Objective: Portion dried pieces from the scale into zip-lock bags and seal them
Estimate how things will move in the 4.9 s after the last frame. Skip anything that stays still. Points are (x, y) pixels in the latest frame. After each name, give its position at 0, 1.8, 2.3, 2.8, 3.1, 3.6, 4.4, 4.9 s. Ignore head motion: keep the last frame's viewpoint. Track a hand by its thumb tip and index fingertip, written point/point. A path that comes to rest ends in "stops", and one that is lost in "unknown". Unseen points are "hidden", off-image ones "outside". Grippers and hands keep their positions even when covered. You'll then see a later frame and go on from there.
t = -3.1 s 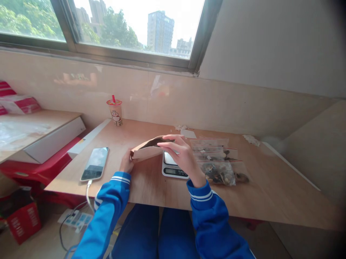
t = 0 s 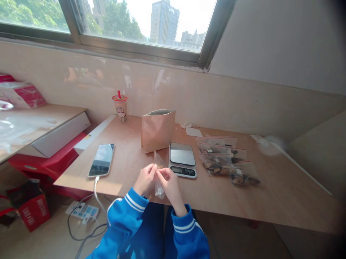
clear zip-lock bag of dried pieces: (159, 176) (158, 151) (160, 151) stops
handful of dried brown pieces: hidden hidden (161, 146) (165, 106) (164, 105) (162, 111) (167, 111) hidden
right hand: (157, 171)/(156, 173) (156, 155)/(155, 150) (163, 141)/(161, 143) (165, 101)/(164, 102) (163, 103)/(160, 104) (159, 111)/(156, 113) (161, 105)/(159, 107) (167, 97)/(165, 101)

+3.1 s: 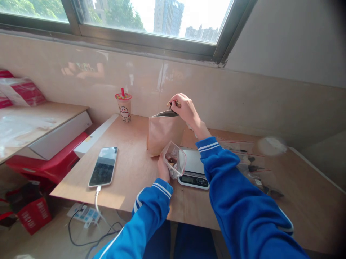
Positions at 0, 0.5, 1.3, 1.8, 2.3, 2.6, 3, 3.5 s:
clear zip-lock bag of dried pieces: (174, 160) (174, 159) (174, 160) (175, 161) (175, 161) (175, 161) (173, 164) (179, 166)
handful of dried brown pieces: (175, 106) (173, 113) (180, 114) hidden hidden hidden hidden hidden
right hand: (174, 103)/(171, 104) (170, 112)/(166, 116) (173, 107)/(170, 109) (181, 97)/(177, 101) (164, 110)/(166, 114) (167, 112)/(166, 119) (178, 161)/(171, 161) (173, 176)/(165, 164)

